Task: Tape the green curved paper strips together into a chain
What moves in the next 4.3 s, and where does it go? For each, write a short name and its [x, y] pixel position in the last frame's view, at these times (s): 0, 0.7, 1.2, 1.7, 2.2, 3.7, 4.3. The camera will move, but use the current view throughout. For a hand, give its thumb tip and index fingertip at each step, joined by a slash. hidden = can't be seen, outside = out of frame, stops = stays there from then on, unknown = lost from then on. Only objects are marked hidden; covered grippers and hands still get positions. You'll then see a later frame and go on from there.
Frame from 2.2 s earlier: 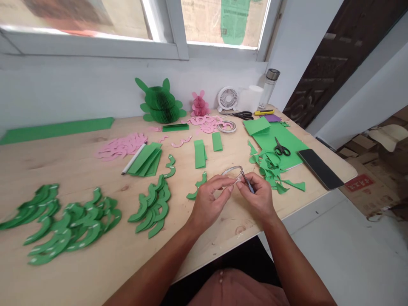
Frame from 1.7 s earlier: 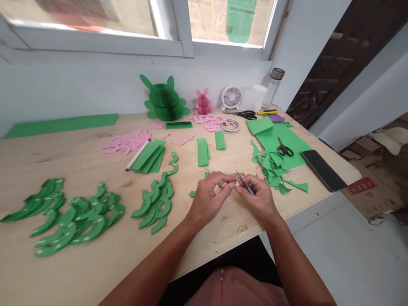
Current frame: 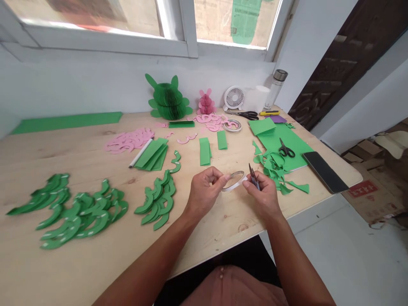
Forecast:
thin roll of double-sided tape: [234, 181] [232, 181] [230, 187] [218, 186] [220, 183] hidden hidden
blue-handled thread snips: [254, 178] [251, 180] [249, 176] [243, 177] [244, 180] stops
left hand: [227, 174]/[224, 186] [235, 184]/[239, 183] [234, 180]/[234, 181] [234, 182]/[235, 183] [234, 184]/[236, 183] [236, 186]/[236, 186] [238, 185]/[235, 187]
right hand: [243, 183]/[246, 185] [242, 181]/[242, 179] [250, 178]/[241, 181] [245, 182]/[239, 183] [245, 185]/[239, 185] [243, 187]/[237, 185] [242, 187]/[237, 184]

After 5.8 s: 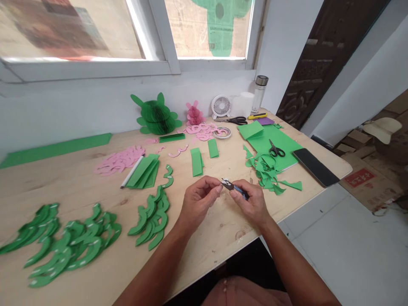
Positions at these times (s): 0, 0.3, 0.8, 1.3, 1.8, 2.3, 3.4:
blue-handled thread snips: [236, 188] [237, 189] [237, 188] [236, 187] [247, 180] [251, 178] [252, 177]
left hand: [223, 188]/[221, 189] [223, 188]/[222, 189] [223, 188]/[222, 189] [223, 188]/[222, 190] [225, 186]/[229, 183] [233, 185]/[239, 185] [226, 188]/[229, 190]
right hand: [230, 193]/[228, 190] [230, 193]/[228, 190] [231, 192]/[228, 190] [232, 191]/[230, 189] [240, 182]/[241, 180] [245, 179]/[244, 176] [246, 178]/[245, 176]

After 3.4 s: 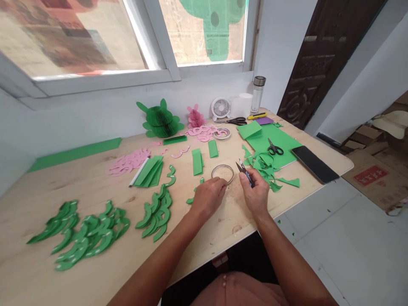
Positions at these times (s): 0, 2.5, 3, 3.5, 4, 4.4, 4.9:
blue-handled thread snips: [246, 174] [217, 195] [213, 196] stops
left hand: [223, 185]/[227, 188] outside [195, 196]/[202, 194] [198, 194]/[203, 194] [202, 195]/[204, 197] [204, 195]/[207, 197] [203, 197]/[206, 200]
right hand: [241, 175]/[241, 173] [216, 197]/[220, 191] [213, 200]/[217, 193] [210, 203]/[217, 200] stops

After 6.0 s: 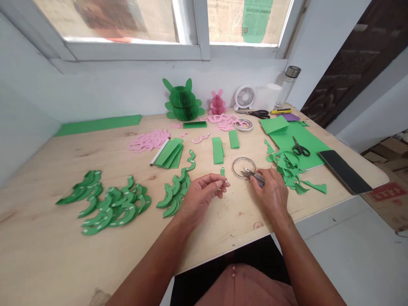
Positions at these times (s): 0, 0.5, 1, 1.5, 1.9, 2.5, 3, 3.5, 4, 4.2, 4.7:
blue-handled thread snips: [256, 176] [261, 187] stops
green curved paper strip: [222, 173] [222, 173] [222, 173] [222, 173] [222, 173] [218, 181] [212, 181] [216, 179] [219, 184] [220, 181] [223, 170]
left hand: [225, 183]/[226, 181] [226, 186]/[230, 179] [227, 187]/[232, 179] [218, 181]/[223, 174] [204, 183]/[207, 183] [206, 191]/[211, 190] [206, 190]/[211, 191] [214, 187]/[216, 192] [217, 187]/[217, 190] [218, 188]/[222, 178] [212, 176]/[211, 173]
right hand: [255, 177]/[257, 173] [234, 184]/[231, 182] [232, 182]/[235, 184] [232, 182]/[235, 184] [222, 181]/[225, 184] [225, 172]/[227, 175] [220, 179]/[223, 181] [222, 177]/[223, 178] [221, 177]/[223, 179] [221, 177]/[223, 180] [229, 170]/[230, 173]

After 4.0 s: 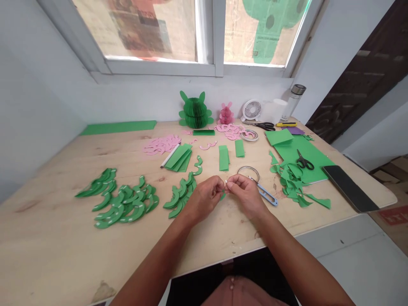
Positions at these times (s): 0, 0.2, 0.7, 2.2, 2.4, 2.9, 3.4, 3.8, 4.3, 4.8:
green curved paper strip: [223, 190] [225, 187] [229, 177] [229, 174] stops
left hand: [222, 192]/[222, 195] [223, 193]/[227, 184] [218, 182]/[217, 178] [223, 187]/[226, 187] stops
right hand: [227, 183]/[228, 185] [227, 182]/[228, 186] [235, 177]/[235, 180] [225, 188]/[224, 190] stops

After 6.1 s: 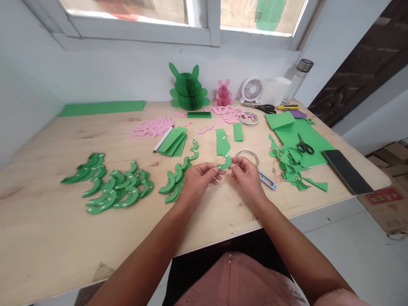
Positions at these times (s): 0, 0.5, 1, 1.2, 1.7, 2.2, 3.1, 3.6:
green curved paper strip: [226, 157] [229, 158] [229, 158] [230, 159] [227, 158] [158, 156] [102, 194] hidden
left hand: [222, 169]/[221, 170] [223, 170]/[223, 169] [226, 172]/[223, 176] [226, 172]/[224, 176] [221, 171]/[220, 176] [156, 169]/[156, 178] [93, 202]/[86, 210] [185, 175]/[187, 189]
right hand: [231, 166]/[230, 163] [228, 166]/[229, 169] [227, 166]/[229, 170] [227, 166]/[229, 170] [232, 162]/[229, 165] [229, 165]/[227, 165] [226, 167]/[226, 169] [253, 155]/[250, 160]

